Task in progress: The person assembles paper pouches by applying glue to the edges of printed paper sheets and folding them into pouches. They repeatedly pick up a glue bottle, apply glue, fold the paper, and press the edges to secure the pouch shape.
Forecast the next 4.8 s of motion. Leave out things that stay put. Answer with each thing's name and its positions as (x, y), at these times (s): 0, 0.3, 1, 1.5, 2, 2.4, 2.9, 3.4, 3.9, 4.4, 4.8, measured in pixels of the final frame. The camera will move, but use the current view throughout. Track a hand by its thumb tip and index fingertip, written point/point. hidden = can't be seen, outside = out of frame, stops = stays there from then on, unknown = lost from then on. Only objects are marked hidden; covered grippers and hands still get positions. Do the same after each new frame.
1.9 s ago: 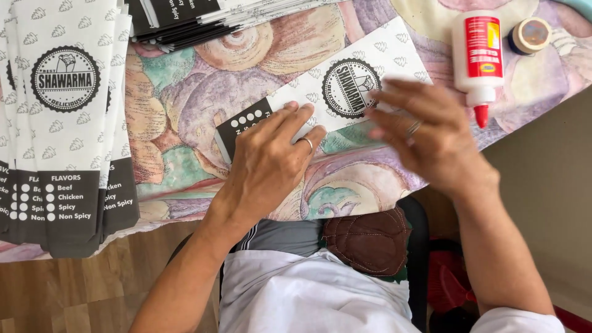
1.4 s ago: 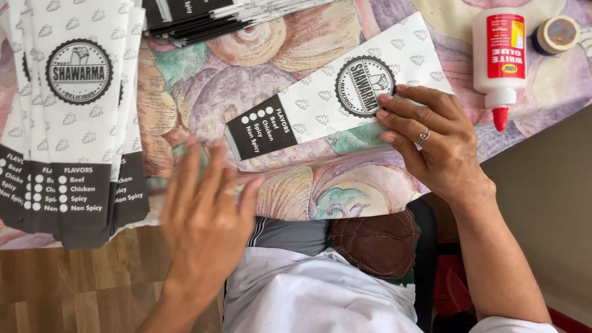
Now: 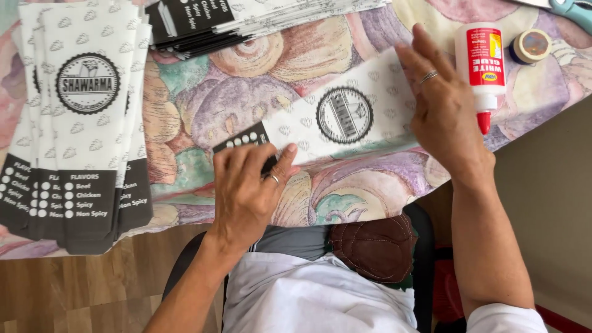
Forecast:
white glue bottle with red label: (482, 70) (482, 70) (482, 70) (482, 70) (553, 92) (509, 102) (523, 99) (374, 117) (276, 122) (485, 57) (475, 64)
printed shawarma paper pouch: (326, 120) (272, 123) (82, 123) stops
printed shawarma paper pouch: (259, 9) (259, 9) (325, 94) (342, 101) (342, 99) (344, 99) (342, 100) (329, 99) (337, 96) (340, 102) (339, 102)
left hand: (295, 165)/(291, 147) (190, 172)/(176, 171) (111, 143)/(106, 133) (287, 139)/(295, 124) (283, 115)/(280, 118) (283, 106)/(275, 106) (280, 101)/(273, 105) (281, 96)/(273, 103) (284, 93)/(274, 103) (271, 141)/(302, 133) (290, 162)/(301, 132)
right hand: (425, 91)/(399, 46) (400, 39)/(375, 6) (376, 103)/(368, 99) (472, 90)/(508, 56) (528, 104)/(576, 66) (480, 114)/(524, 91) (501, 108)/(558, 87) (364, 130)/(398, 105) (299, 126)/(316, 120) (490, 38)/(525, 30) (319, 184)/(333, 122)

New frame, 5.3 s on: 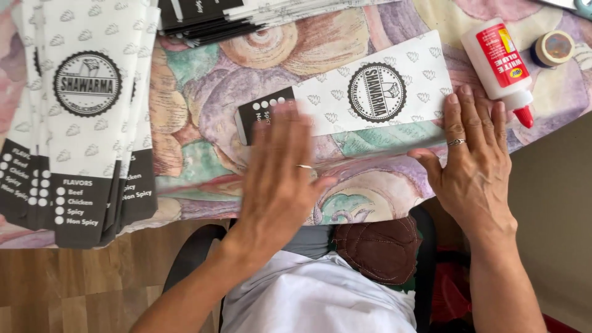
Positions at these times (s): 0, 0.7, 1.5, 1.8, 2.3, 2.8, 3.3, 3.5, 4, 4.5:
white glue bottle with red label: (500, 65) (500, 65) (500, 65) (503, 62) (569, 89) (563, 97) (557, 98) (509, 98) (335, 122) (529, 67)
printed shawarma paper pouch: (353, 98) (215, 109) (97, 109) stops
printed shawarma paper pouch: (264, 6) outside outside stops
left hand: (336, 178)/(304, 120) (157, 153)/(133, 153) (304, 138)/(310, 119) (303, 134)/(312, 118) (299, 106)/(300, 103) (300, 104)/(294, 106) (301, 100)/(293, 101) (300, 94)/(293, 99) (298, 84)/(293, 98) (313, 112)/(303, 107)
right hand: (409, 150)/(449, 97) outside (443, 95)/(450, 80) (491, 90)/(524, 59) (533, 97)/(577, 60) (532, 99)/(579, 85) (526, 98)/(580, 85) (480, 110)/(546, 91) (318, 135)/(357, 129) (552, 47)/(553, 27)

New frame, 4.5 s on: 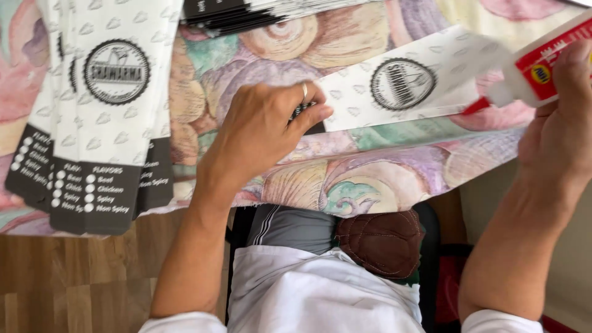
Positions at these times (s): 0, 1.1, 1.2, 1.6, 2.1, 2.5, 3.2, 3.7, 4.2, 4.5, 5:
printed shawarma paper pouch: (278, 3) (278, 3) (278, 3) (278, 3) (278, 3) (278, 3) (278, 3) outside (360, 76) stops
printed shawarma paper pouch: (379, 91) (376, 94) (378, 95) (374, 92) (373, 92) (375, 88) (360, 133) (81, 68) (108, 80) stops
left hand: (327, 107)/(318, 102) (297, 169)/(256, 111) (314, 168)/(255, 113) (361, 169)/(360, 116) (383, 126)/(363, 94) (357, 106)/(319, 59) (321, 160)/(344, 122) (54, 113)/(19, 85) (296, 127)/(317, 110) (300, 125)/(317, 109) (305, 116)/(316, 110)
right hand: (571, 46)/(573, 27) (434, 140)/(453, 91) (437, 138)/(452, 92) (379, 138)/(388, 76) (414, 83)/(410, 41) (404, 85)/(428, 25) (424, 6)/outside outside (436, 109)/(432, 102) (438, 103)/(435, 98) (439, 100)/(437, 99)

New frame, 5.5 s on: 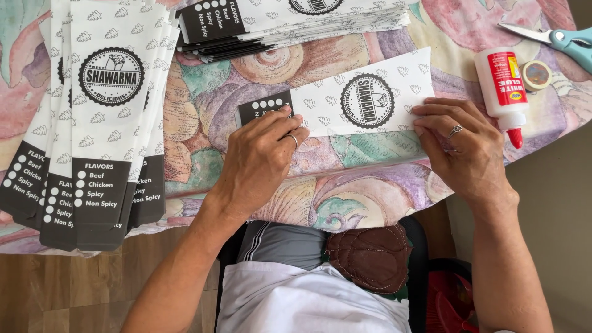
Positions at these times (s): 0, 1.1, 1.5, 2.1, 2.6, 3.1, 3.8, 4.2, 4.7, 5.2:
white glue bottle with red label: (503, 89) (560, 68) (535, 110) (457, 114) (486, 119) (428, 117) (391, 107) (481, 94) (486, 95) (486, 95)
left hand: (295, 138)/(304, 132) (307, 140)/(306, 122) (307, 131)/(303, 128) (304, 107)/(296, 114) (303, 108)/(295, 110) (305, 102)/(298, 105) (294, 120)/(299, 111) (299, 134)/(301, 131) (301, 134)/(300, 129) (276, 146)/(277, 136)
right hand: (418, 121)/(416, 123) (554, 86)/(577, 67) (531, 119)/(562, 85) (443, 127)/(466, 108) (471, 125)/(497, 131) (418, 129)/(439, 117) (391, 123)/(406, 94) (487, 77)/(512, 64) (395, 129)/(393, 126) (396, 125)/(396, 126)

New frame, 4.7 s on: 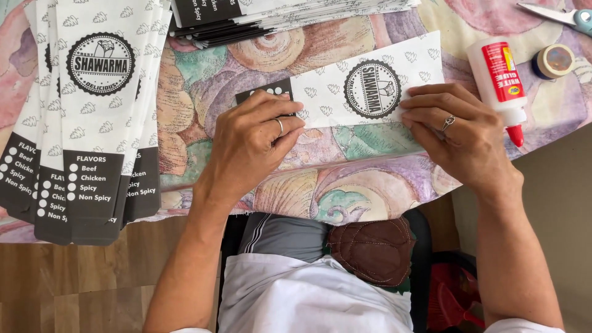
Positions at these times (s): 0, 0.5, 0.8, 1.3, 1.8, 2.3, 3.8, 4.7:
printed shawarma paper pouch: (350, 93) (349, 93) (348, 93) (346, 98) (347, 96) (349, 95) (340, 139) (87, 103)
printed shawarma paper pouch: (287, 5) (287, 5) (287, 5) (287, 5) (287, 5) (287, 5) (287, 5) (352, 98)
left hand: (302, 125)/(301, 119) (275, 137)/(276, 127) (271, 144)/(271, 130) (275, 143)/(270, 133) (343, 105)/(324, 76) (287, 125)/(236, 89) (315, 165)/(325, 135) (268, 136)/(273, 119)
right hand: (401, 120)/(400, 117) (403, 116)/(403, 117) (397, 109)/(400, 111) (358, 123)/(353, 56) (357, 123)/(353, 57) (353, 121)/(402, 29) (416, 48)/(426, 38) (388, 131)/(387, 107)

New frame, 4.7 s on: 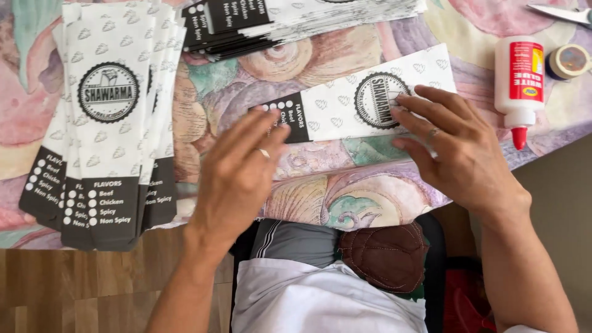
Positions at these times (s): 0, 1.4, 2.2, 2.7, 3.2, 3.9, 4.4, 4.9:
white glue bottle with red label: (521, 83) (572, 93) (529, 110) (551, 114) (452, 121) (393, 110) (514, 82) (508, 88)
left hand: (278, 144)/(282, 128) (296, 149)/(302, 127) (286, 112)/(283, 112) (284, 114)/(281, 113) (284, 108)/(284, 110) (288, 122)/(291, 113) (298, 147)/(301, 141) (299, 142)/(302, 140)
right hand: (396, 137)/(394, 113) (565, 101)/(578, 59) (502, 120)/(539, 104) (525, 116)/(564, 106) (427, 131)/(454, 116) (385, 123)/(433, 96) (495, 78)/(522, 63) (404, 127)/(406, 129)

